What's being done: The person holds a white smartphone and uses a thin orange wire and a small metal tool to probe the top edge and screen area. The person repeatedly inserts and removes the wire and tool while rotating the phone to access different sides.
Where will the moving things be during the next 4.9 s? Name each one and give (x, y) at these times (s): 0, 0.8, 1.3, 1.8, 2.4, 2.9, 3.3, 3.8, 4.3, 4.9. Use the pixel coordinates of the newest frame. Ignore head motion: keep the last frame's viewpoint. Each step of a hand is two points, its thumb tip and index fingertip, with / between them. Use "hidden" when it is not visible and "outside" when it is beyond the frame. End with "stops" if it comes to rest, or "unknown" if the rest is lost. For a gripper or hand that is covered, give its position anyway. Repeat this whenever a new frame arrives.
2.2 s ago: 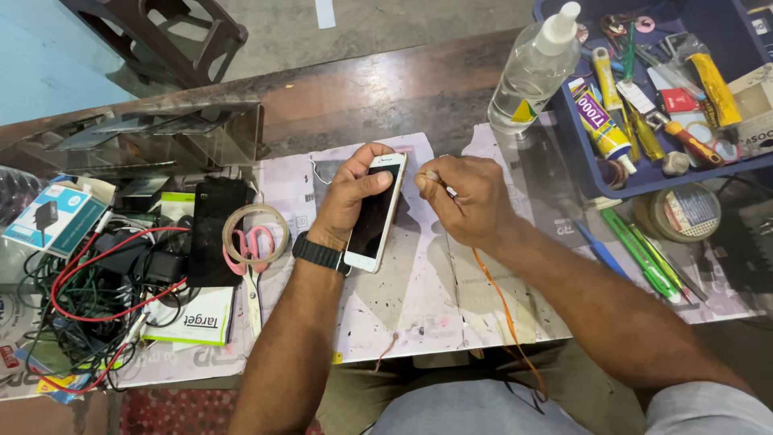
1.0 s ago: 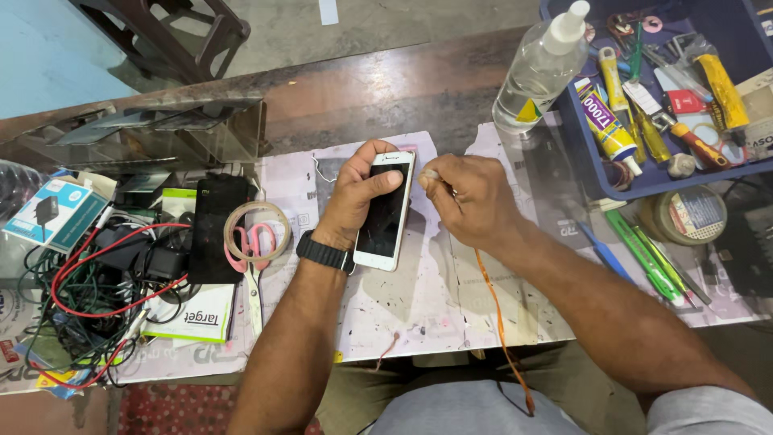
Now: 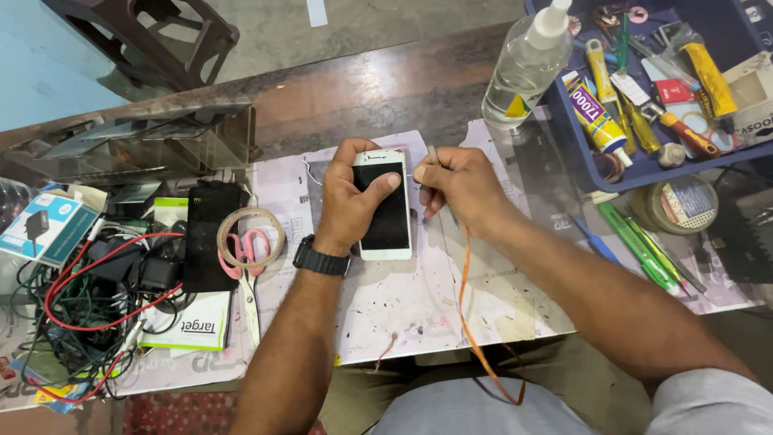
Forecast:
white smartphone: (383, 207) (375, 209) (370, 209) (378, 206) (364, 203) (353, 214) (349, 226) (350, 231) (382, 202) (407, 175)
small metal tool with orange cord: (435, 163) (415, 163) (416, 178) (428, 163) (442, 164) (447, 316) (446, 303) (446, 280) (451, 267) (451, 267)
left hand: (398, 176)/(381, 156) (389, 173)/(378, 157) (385, 171)/(380, 161) (393, 172)/(382, 157) (378, 167)/(371, 150) (352, 180)/(367, 152) (338, 196)/(366, 159) (342, 201)/(373, 165) (359, 183)/(355, 146) (392, 183)/(369, 151)
right hand: (419, 170)/(417, 181) (411, 169)/(411, 181) (414, 177)/(413, 176) (417, 167)/(417, 176) (426, 160)/(430, 171) (465, 323)/(451, 320) (464, 303)/(453, 292) (463, 284)/(454, 268) (435, 272)/(402, 199) (419, 214)/(402, 151)

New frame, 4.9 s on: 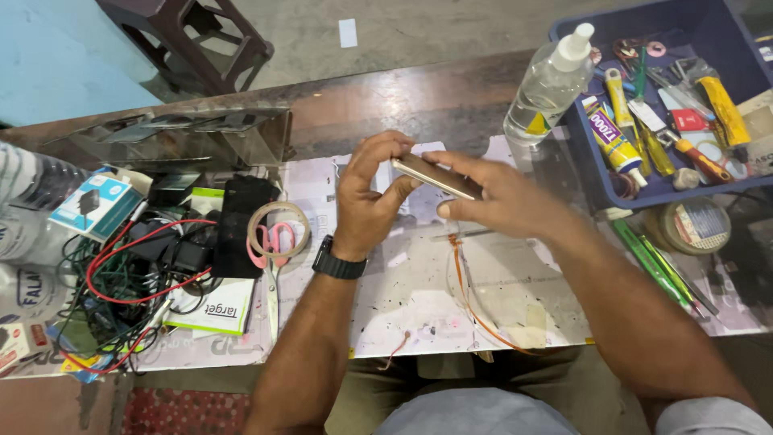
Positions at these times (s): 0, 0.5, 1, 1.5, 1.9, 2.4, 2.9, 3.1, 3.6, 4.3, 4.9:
white smartphone: (437, 176) (444, 158) (469, 172) (462, 204) (463, 208) (465, 212) (473, 221) (475, 222) (477, 222) (477, 221) (468, 209)
left hand: (423, 182)/(405, 151) (408, 170)/(397, 158) (472, 223)/(456, 199) (474, 229)/(472, 226) (477, 234)/(478, 229) (478, 237)/(480, 233) (502, 253)/(458, 213) (502, 257)/(458, 214) (502, 260)/(456, 216) (503, 258)/(458, 218) (483, 249)/(487, 256)
right hand: (444, 215)/(432, 157) (479, 174)/(456, 138) (469, 143)/(448, 144) (455, 160)/(427, 162) (448, 165)/(424, 170) (448, 172)/(418, 171) (458, 184)/(416, 170) (453, 192)/(413, 171) (460, 191)/(413, 171) (457, 189)/(414, 170) (457, 182)/(419, 162)

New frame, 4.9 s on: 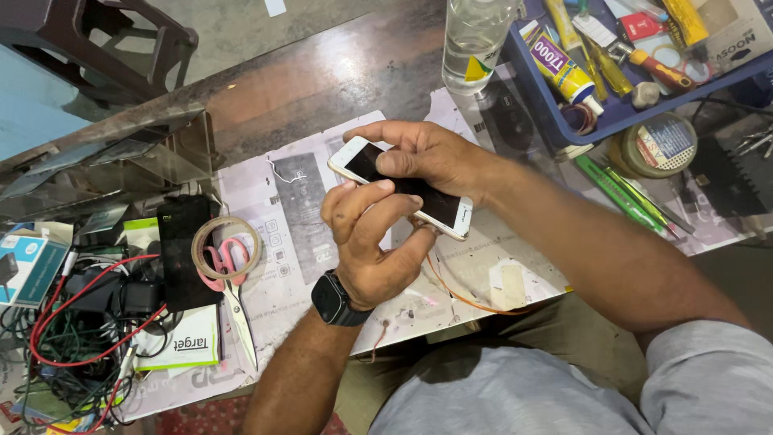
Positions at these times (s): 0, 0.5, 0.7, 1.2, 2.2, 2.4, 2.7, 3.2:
left hand: (430, 227)/(431, 236) (430, 226)/(436, 235) (428, 224)/(436, 233) (433, 225)/(437, 232) (428, 222)/(425, 225) (429, 222)/(424, 223) (423, 224)/(423, 219) (420, 219)/(419, 216)

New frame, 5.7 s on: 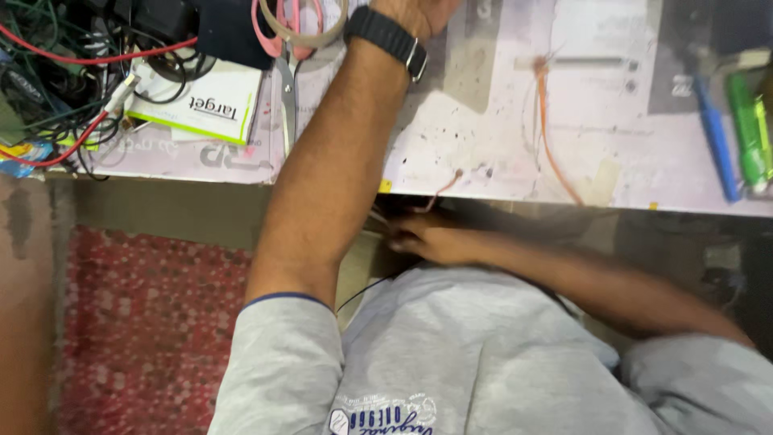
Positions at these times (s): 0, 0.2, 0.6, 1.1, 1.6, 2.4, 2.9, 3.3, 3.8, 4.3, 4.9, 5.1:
thin orange wire: hidden (450, 243) (637, 219) (560, 113) (505, 95) (503, 89) (507, 81) (506, 75) (491, 76) (515, 102) (525, 96) (542, 102)
right hand: (402, 242)/(397, 232) (503, 272)/(500, 268) outside/(772, 245) (772, 65)/(726, 48) outside outside outside outside outside outside outside outside

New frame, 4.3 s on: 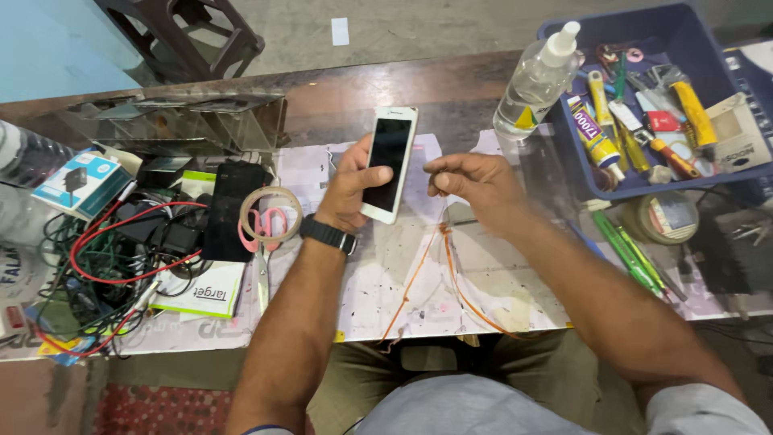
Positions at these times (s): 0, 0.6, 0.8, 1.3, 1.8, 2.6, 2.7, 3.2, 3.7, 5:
white smartphone: (389, 164) (395, 175) (398, 181) (418, 191) (419, 199) stops
thin orange wire: (419, 266) (419, 265) (430, 269) (438, 260) (433, 269) (438, 269) (438, 269) (439, 269) (440, 269) (437, 264)
left hand: (390, 170)/(402, 137) (394, 172)/(408, 154) (395, 172)/(412, 167) (427, 204)/(435, 165) (447, 217)/(418, 137) (448, 215)/(409, 142) stops
right hand: (439, 182)/(429, 170) (449, 185)/(444, 181) (446, 191)/(443, 185) (462, 180)/(463, 173) (454, 188)/(453, 185) (456, 193)/(456, 193) (456, 193)/(456, 193) (456, 193)/(458, 192) (457, 193)/(461, 188) (454, 188)/(453, 173)

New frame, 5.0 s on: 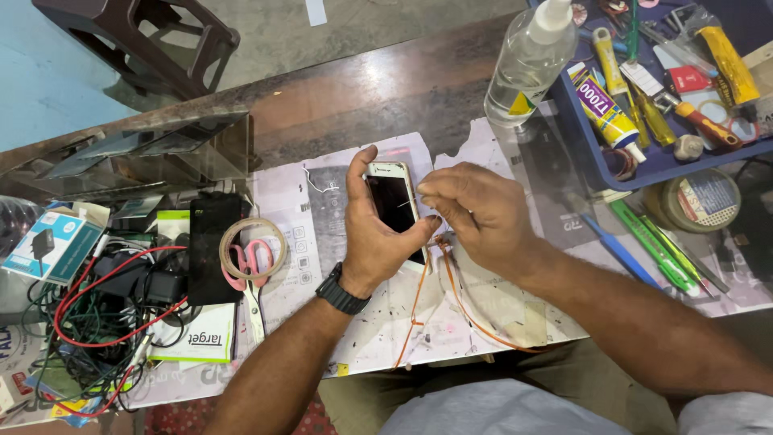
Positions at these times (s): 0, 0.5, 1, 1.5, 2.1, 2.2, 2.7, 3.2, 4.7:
white smartphone: (396, 211) (391, 209) (385, 210) (386, 209) (388, 209) (390, 212) (401, 241) (371, 258) (356, 254)
thin orange wire: (418, 294) (415, 293) (418, 293) (419, 292) (425, 287) (425, 288) (436, 297) (435, 285) (438, 299)
left hand: (434, 220)/(374, 148) (430, 216)/(364, 146) (425, 210)/(347, 150) (426, 210)/(351, 149) (420, 219)/(374, 140) (417, 222)/(381, 139) (413, 261)/(432, 166) (368, 267)/(435, 189) (344, 268)/(431, 210)
right hand: (430, 200)/(425, 186) (429, 200)/(428, 188) (426, 202)/(424, 189) (425, 200)/(426, 183) (435, 187)/(436, 164) (432, 188)/(440, 163) (455, 187)/(456, 154) (450, 186)/(457, 149) (441, 220)/(441, 193)

